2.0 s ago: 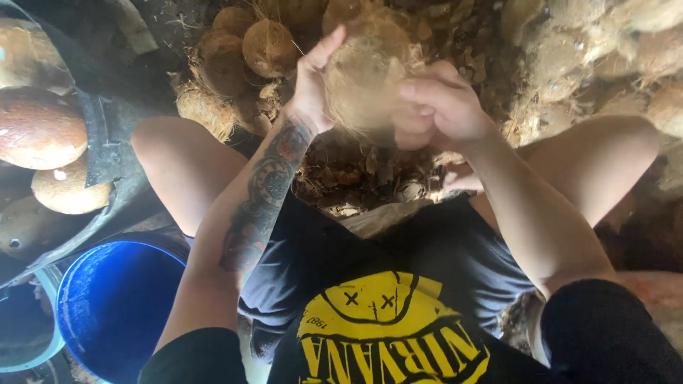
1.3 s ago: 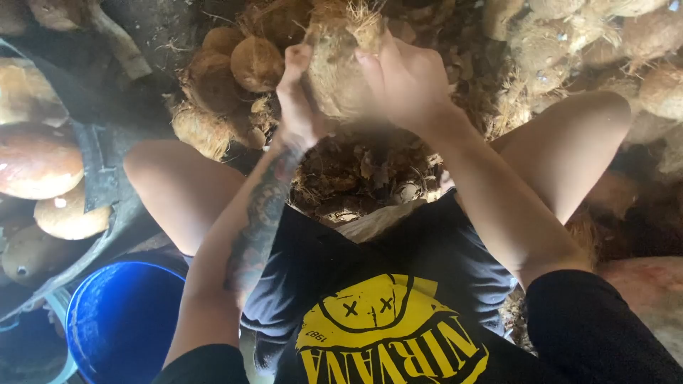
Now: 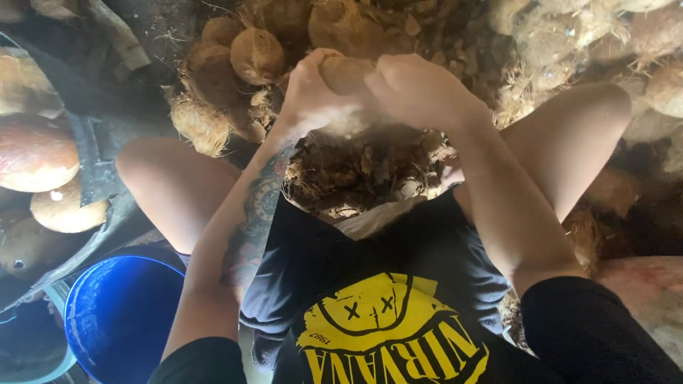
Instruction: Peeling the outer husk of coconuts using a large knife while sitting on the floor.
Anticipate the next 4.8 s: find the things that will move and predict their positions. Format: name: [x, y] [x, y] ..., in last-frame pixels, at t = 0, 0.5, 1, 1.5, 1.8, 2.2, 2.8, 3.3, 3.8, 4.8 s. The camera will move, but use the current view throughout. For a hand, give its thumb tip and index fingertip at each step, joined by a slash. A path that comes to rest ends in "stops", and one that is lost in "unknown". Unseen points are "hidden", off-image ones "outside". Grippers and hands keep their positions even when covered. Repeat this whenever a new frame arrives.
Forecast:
coconut: [350, 91] [353, 104] [339, 85] [351, 76] [343, 74] [349, 97] [362, 104] [357, 115] [362, 110] [361, 125]
left hand: [359, 108]/[344, 60] [344, 113]/[348, 55] [334, 60]/[327, 36] [324, 59]/[318, 22] [310, 63]/[311, 29] [330, 97]/[342, 47] [353, 110]/[354, 72] [349, 117]/[355, 80] [354, 125]/[357, 73] [354, 143]/[367, 96]
right hand: [378, 84]/[392, 98] [378, 75]/[395, 95] [355, 62]/[378, 58] outside [363, 23]/[381, 41] outside [449, 75]/[454, 62] [372, 97]/[381, 108] [455, 56]/[449, 51] [394, 87]/[393, 85]

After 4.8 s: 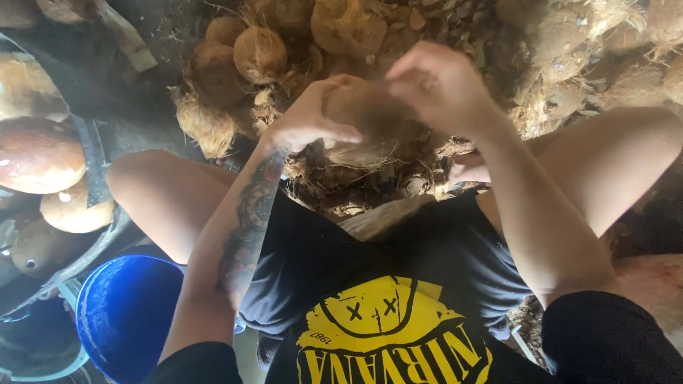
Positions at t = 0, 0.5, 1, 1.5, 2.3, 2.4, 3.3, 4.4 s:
coconut: [363, 119] [361, 127] [351, 116] [335, 86] [343, 80] [342, 68] [332, 72] [314, 90]
tuft of husk fibre: hidden hidden hidden hidden hidden [414, 18] [402, 45] hidden
left hand: [355, 139]/[369, 89] [360, 156]/[368, 99] [358, 138]/[361, 93] [325, 53]/[286, 69] [334, 47]/[306, 52] [308, 40]/[317, 42] [293, 44]/[335, 32] [272, 71]/[305, 55]
right hand: [395, 80]/[394, 77] [394, 57]/[403, 64] [374, 77]/[376, 82] [333, 79]/[366, 76] [386, 36]/[380, 57] outside/[413, 27] [369, 68]/[357, 47] [460, 77]/[492, 47]

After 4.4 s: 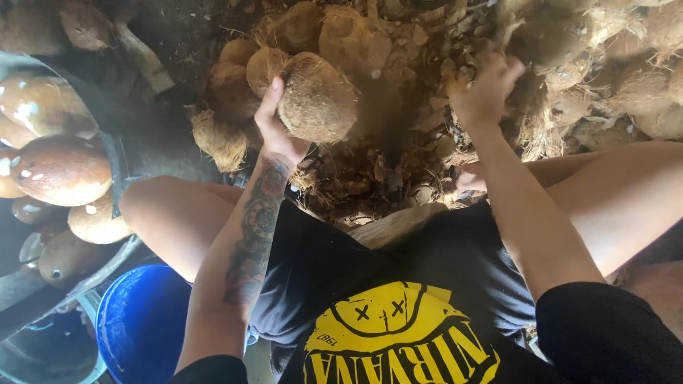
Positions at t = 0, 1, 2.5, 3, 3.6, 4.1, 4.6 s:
coconut: [318, 99] [294, 120] [310, 135] [313, 134] [314, 135] [317, 131] [312, 133]
large knife: hidden hidden [371, 160] [400, 181] [359, 167] [350, 171] [440, 228]
left hand: [278, 82]/[310, 66] [241, 107]/[294, 93] [278, 118]/[301, 110] [282, 120]/[303, 112] [286, 120]/[305, 112] [285, 114]/[305, 108] [284, 115]/[298, 108]
right hand: [461, 86]/[492, 56] [385, 145]/[398, 144] [386, 231]/[378, 217] [396, 244]/[377, 219] [377, 232]/[375, 208] [365, 185]/[359, 224] [380, 261]/[378, 247]

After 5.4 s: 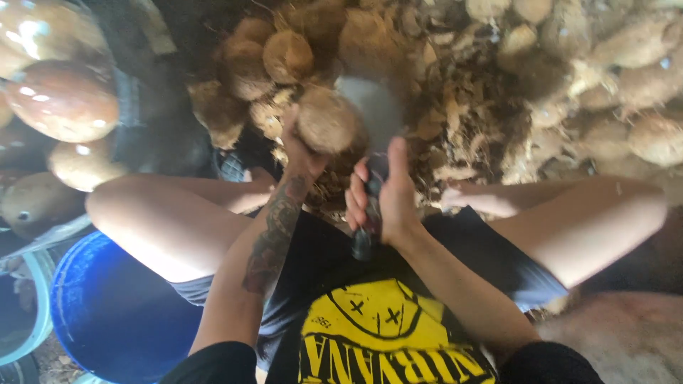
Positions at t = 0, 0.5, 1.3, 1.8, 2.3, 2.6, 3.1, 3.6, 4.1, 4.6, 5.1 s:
coconut: [327, 121] [320, 121] [321, 116] [327, 120] [325, 126] [326, 125] [322, 130] [321, 132] [328, 137] stops
large knife: [376, 139] [377, 168] [399, 142] [363, 163] [367, 143] [369, 160] [413, 156] [378, 173] [487, 184] [385, 166] [409, 183]
left hand: [288, 99]/[314, 94] [287, 100]/[309, 95] [295, 94]/[313, 92] [301, 106]/[315, 101] [292, 106]/[312, 102] [298, 102]/[318, 102] [292, 99]/[321, 104] [291, 105]/[319, 105] [309, 108]/[326, 112] [306, 103]/[327, 102] [305, 103]/[319, 106]
right hand: [408, 143]/[365, 183] [378, 182]/[379, 201] [405, 188]/[386, 218] [361, 194]/[367, 206] [375, 191]/[355, 215] [371, 181]/[372, 196] [442, 161]/[399, 199] [371, 189]/[372, 212] [437, 257]/[404, 228] [398, 178]/[381, 226] [382, 226]/[381, 220]

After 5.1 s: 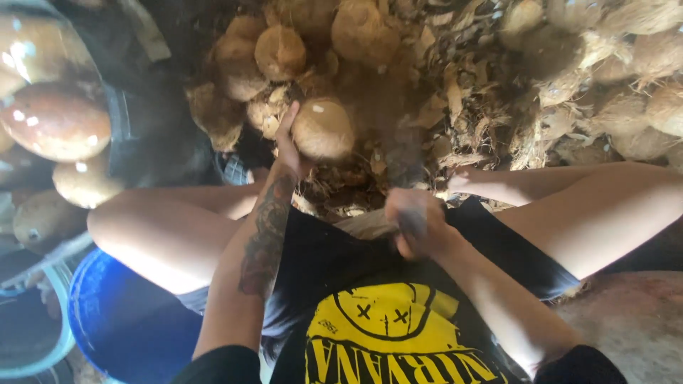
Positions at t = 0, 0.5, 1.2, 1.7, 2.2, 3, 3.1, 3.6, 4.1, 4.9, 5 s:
coconut: [323, 129] [329, 143] [324, 137] [322, 138] [326, 132] [323, 140] [323, 145] [322, 140] [323, 140] [332, 137] [331, 136]
large knife: [407, 176] [465, 126] [392, 152] [594, 224] [432, 130] [444, 208] [360, 153] [506, 219] [415, 130] [419, 119] [474, 124]
left hand: [294, 103]/[311, 103] [319, 116]/[328, 109] [299, 121]/[314, 110] [305, 121]/[316, 117] [307, 113]/[322, 108] [303, 117]/[325, 118] [303, 118]/[323, 120] [301, 114]/[325, 119] [299, 118]/[322, 117] [312, 121]/[334, 117] [313, 120]/[334, 118]
right hand: [382, 222]/[382, 216] [432, 196]/[412, 209] [405, 161]/[377, 198] [481, 287]/[423, 226] [404, 198]/[400, 223] [414, 257]/[400, 220] [391, 195]/[394, 210] [438, 267]/[406, 217] [424, 203]/[394, 211] [437, 173]/[387, 206] [454, 205]/[397, 211]

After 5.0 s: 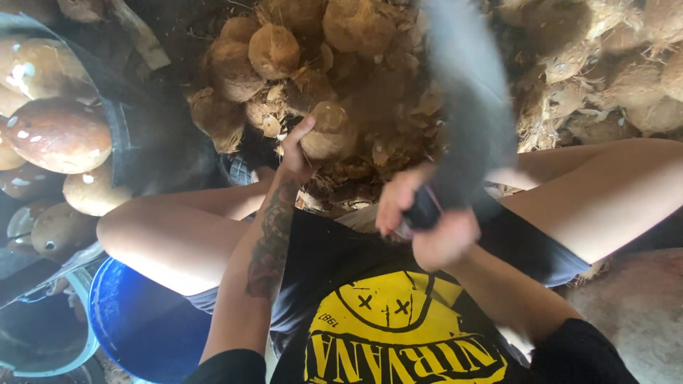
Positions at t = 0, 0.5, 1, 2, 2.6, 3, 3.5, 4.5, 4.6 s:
coconut: [329, 131] [319, 129] [304, 133] [308, 125] [315, 126] [299, 111] [302, 120] [316, 128] [314, 124]
large knife: [467, 112] [387, 155] [373, 156] [357, 159] [369, 154] [441, 153] [390, 158] [471, 169] [446, 230]
left hand: [309, 115]/[331, 112] [290, 107]/[316, 102] [268, 110]/[299, 103] [276, 107]/[303, 100] [279, 111]/[303, 102] [260, 98]/[289, 87] [248, 106]/[288, 85] [287, 111]/[309, 104] [284, 109]/[307, 102]
right hand: [449, 197]/[393, 206] [396, 168]/[391, 201] [369, 178]/[384, 184] [395, 225]/[382, 244] [388, 162]/[372, 207] [412, 251]/[393, 236] [392, 166]/[390, 197] [438, 266]/[402, 224] [408, 248]/[388, 212]

